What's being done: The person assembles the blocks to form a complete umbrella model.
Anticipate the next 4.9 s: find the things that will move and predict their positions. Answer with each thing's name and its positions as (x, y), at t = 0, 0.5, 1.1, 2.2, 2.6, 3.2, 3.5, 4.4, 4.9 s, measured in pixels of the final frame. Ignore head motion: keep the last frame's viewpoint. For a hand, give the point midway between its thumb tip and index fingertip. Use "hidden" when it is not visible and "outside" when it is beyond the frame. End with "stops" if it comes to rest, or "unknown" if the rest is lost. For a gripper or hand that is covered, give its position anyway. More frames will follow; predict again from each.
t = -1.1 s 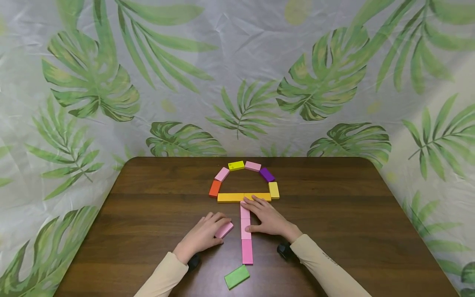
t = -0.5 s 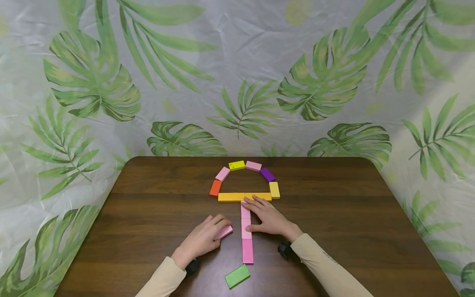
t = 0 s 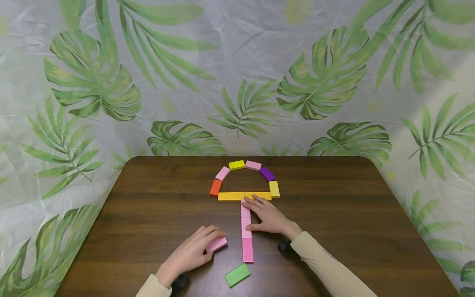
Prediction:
light pink rectangular block: (217, 244) (215, 261) (213, 271) (214, 275) (214, 276) (215, 274) (216, 273) stops
small blue block: hidden hidden (188, 256) (188, 256) (188, 256) (188, 256) (188, 256) (191, 258) (204, 256)
left hand: (223, 241) (220, 258) (216, 268) (222, 277) (222, 277) (223, 274) (224, 272) (201, 258) (213, 256)

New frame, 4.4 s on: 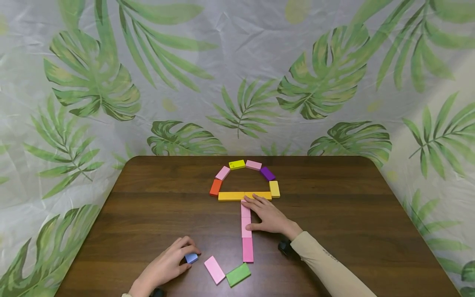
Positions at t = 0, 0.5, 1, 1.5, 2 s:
small blue block: (191, 257) (204, 256) (207, 251) stops
left hand: (201, 257) (213, 255) stops

